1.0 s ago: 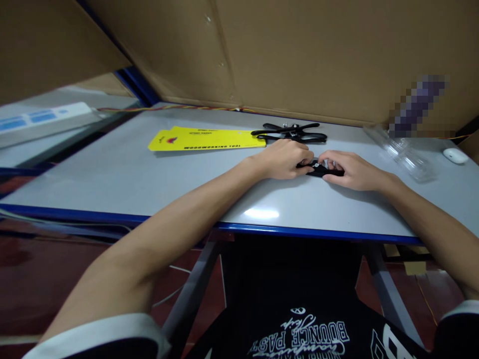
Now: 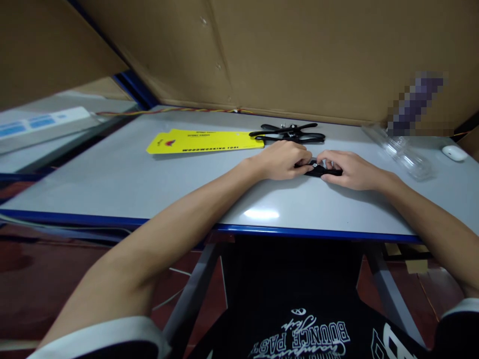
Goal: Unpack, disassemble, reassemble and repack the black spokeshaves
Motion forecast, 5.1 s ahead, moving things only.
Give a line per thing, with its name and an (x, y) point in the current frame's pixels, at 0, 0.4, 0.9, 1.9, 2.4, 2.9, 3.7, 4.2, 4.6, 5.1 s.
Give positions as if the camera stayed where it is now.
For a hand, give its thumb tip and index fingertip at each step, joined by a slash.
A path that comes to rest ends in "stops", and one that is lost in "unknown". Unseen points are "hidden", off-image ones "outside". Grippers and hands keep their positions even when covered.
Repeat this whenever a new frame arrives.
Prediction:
clear plastic blister shell: (399, 151) (399, 151) (399, 151) (399, 151) (399, 151) (399, 151) (391, 143) (370, 115) (315, 167) (311, 164)
left hand: (307, 168)/(299, 170) (309, 167)/(296, 170) (308, 165)/(296, 169) (313, 166)/(297, 173) (311, 163)/(300, 168) (313, 163)/(300, 168) (306, 156)/(300, 163) (301, 147)/(302, 155) (301, 140)/(294, 151) (308, 168)/(308, 161)
right hand: (323, 177)/(317, 168) (323, 177)/(319, 169) (323, 178)/(323, 171) (321, 181)/(328, 175) (321, 181)/(328, 177) (320, 181)/(325, 178) (367, 139)/(371, 131) (364, 130)/(373, 122) (314, 176)/(304, 156) (320, 177)/(316, 162)

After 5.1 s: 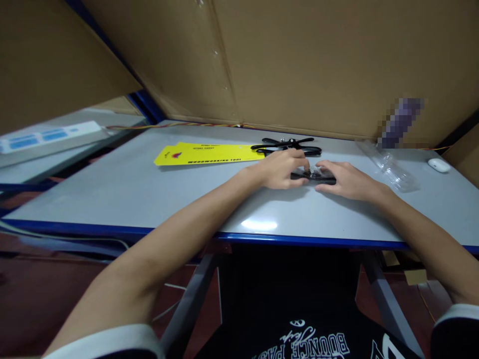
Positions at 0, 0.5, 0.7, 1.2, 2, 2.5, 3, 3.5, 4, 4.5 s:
black spokeshave: (308, 177) (312, 177) (312, 177) (312, 172) (310, 169) (306, 171) (307, 171) (316, 169) (315, 173) (314, 173)
left hand: (305, 179)/(305, 172) (293, 184)/(305, 172) (290, 181)/(306, 170) (293, 174)/(306, 168) (291, 165)/(297, 165) (293, 165)/(291, 158) (286, 141)/(281, 151) (267, 135)/(260, 144) (259, 134)/(257, 141) (254, 145)/(258, 143)
right hand: (316, 187)/(313, 173) (329, 189)/(312, 161) (330, 188)/(311, 164) (334, 178)/(312, 166) (327, 171)/(324, 160) (324, 171)/(322, 159) (326, 167)/(325, 164) (339, 154)/(332, 155) (320, 184)/(314, 161) (318, 187)/(311, 162)

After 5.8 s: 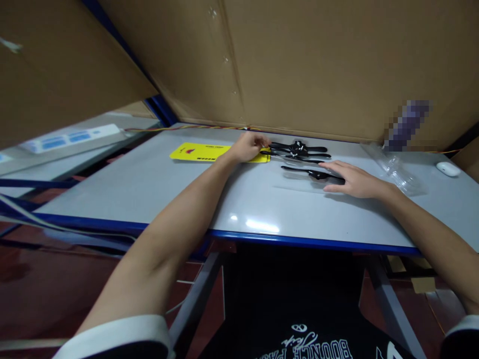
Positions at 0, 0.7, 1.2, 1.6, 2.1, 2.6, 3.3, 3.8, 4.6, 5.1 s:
black spokeshave: (317, 175) (317, 174) (319, 179) (318, 180) (324, 180) (324, 179) (330, 174) (332, 176) (340, 175) (342, 174)
clear plastic blister shell: (316, 178) (316, 178) (318, 184) (318, 184) (323, 186) (323, 184) (329, 179) (331, 180) (339, 180) (341, 179)
yellow backing card with white reverse: (219, 154) (215, 156) (211, 159) (209, 159) (217, 145) (231, 164) (229, 171) (247, 152) (253, 177) (250, 174)
left hand: (261, 150)/(270, 148) (262, 146)/(266, 146) (261, 143)/(260, 146) (258, 142)/(257, 144) (270, 132)/(274, 118) (273, 140)/(275, 143) (267, 167)/(262, 159) (283, 153)/(273, 153) (290, 180)/(278, 170) (290, 176)/(269, 164)
right hand: (321, 189)/(315, 165) (322, 189)/(315, 167) (326, 192)/(314, 171) (325, 192)/(314, 172) (337, 190)/(322, 172) (335, 189)/(319, 168) (329, 190)/(322, 158) (328, 191)/(326, 168) (344, 187)/(333, 167) (345, 186)/(334, 167)

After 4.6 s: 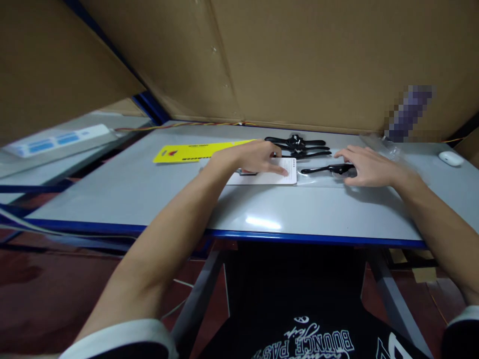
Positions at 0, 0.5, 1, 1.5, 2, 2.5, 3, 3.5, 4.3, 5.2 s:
black spokeshave: (340, 169) (342, 168) (342, 167) (342, 168) (340, 168) (339, 166) (340, 163) (337, 167) (336, 169) (330, 170)
clear plastic blister shell: (339, 174) (341, 173) (341, 172) (341, 173) (340, 173) (338, 172) (339, 170) (337, 173) (336, 174) (329, 176)
left hand: (288, 175)/(276, 166) (288, 171)/(266, 160) (289, 175)/(271, 164) (292, 168)/(275, 166) (295, 174)/(275, 172) (299, 172)/(273, 171) (296, 172)/(274, 172) (300, 172)/(284, 173) (301, 161)/(293, 165) (302, 153)/(292, 160)
right hand: (343, 181)/(332, 161) (345, 180)/(334, 161) (344, 180)/(333, 161) (344, 180)/(333, 161) (338, 182)/(333, 161) (336, 181)/(333, 158) (336, 179)/(333, 154) (337, 180)/(332, 157) (334, 181)/(330, 159) (327, 184)/(322, 159)

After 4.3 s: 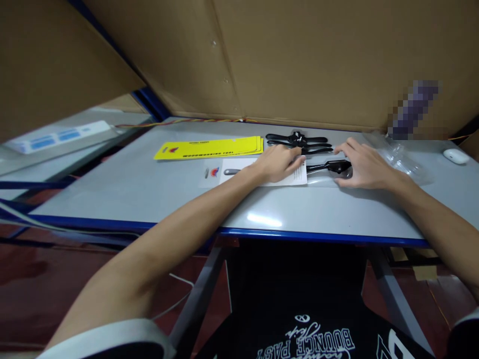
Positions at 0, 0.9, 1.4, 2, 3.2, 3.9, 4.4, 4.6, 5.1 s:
black spokeshave: (338, 167) (332, 168) (328, 172) (313, 158) hidden hidden (338, 149) (336, 149) hidden
clear plastic blister shell: (338, 172) (331, 174) (327, 177) (313, 163) hidden hidden (340, 153) (339, 153) (347, 161)
yellow backing card with white reverse: (254, 172) (253, 171) (251, 174) (238, 157) (282, 157) (285, 154) (289, 154) (288, 154) (295, 159)
left hand: (303, 158)/(294, 163) (303, 150)/(293, 158) (306, 157)/(298, 167) (295, 143)/(279, 153) (276, 132)/(266, 140) (239, 96)/(252, 119) (239, 94)/(250, 117) (237, 87)/(248, 115) (248, 99)/(258, 121)
right hand: (336, 179)/(332, 157) (328, 182)/(324, 156) (323, 184)/(315, 159) (339, 161)/(337, 151) unknown

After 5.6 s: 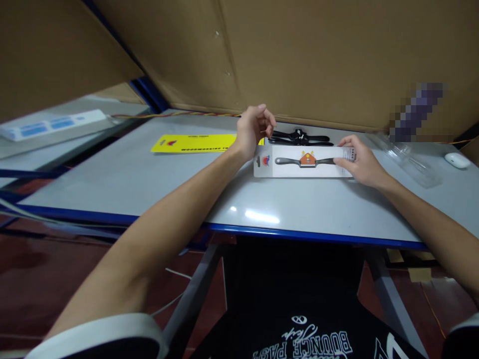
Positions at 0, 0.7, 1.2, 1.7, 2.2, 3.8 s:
yellow backing card with white reverse: (304, 162) (301, 160) (302, 162) (347, 119) (346, 132) (310, 126)
left hand: (264, 102)/(271, 124) (259, 94)/(264, 120) (260, 97)/(264, 122) (261, 120)/(259, 130) (291, 148)/(292, 136) (304, 163)/(305, 154)
right hand: (334, 160)/(339, 148) (329, 161)/(335, 154) (327, 163)/(342, 158) (372, 121)/(387, 129) (362, 142)/(357, 139) (321, 131)/(322, 136)

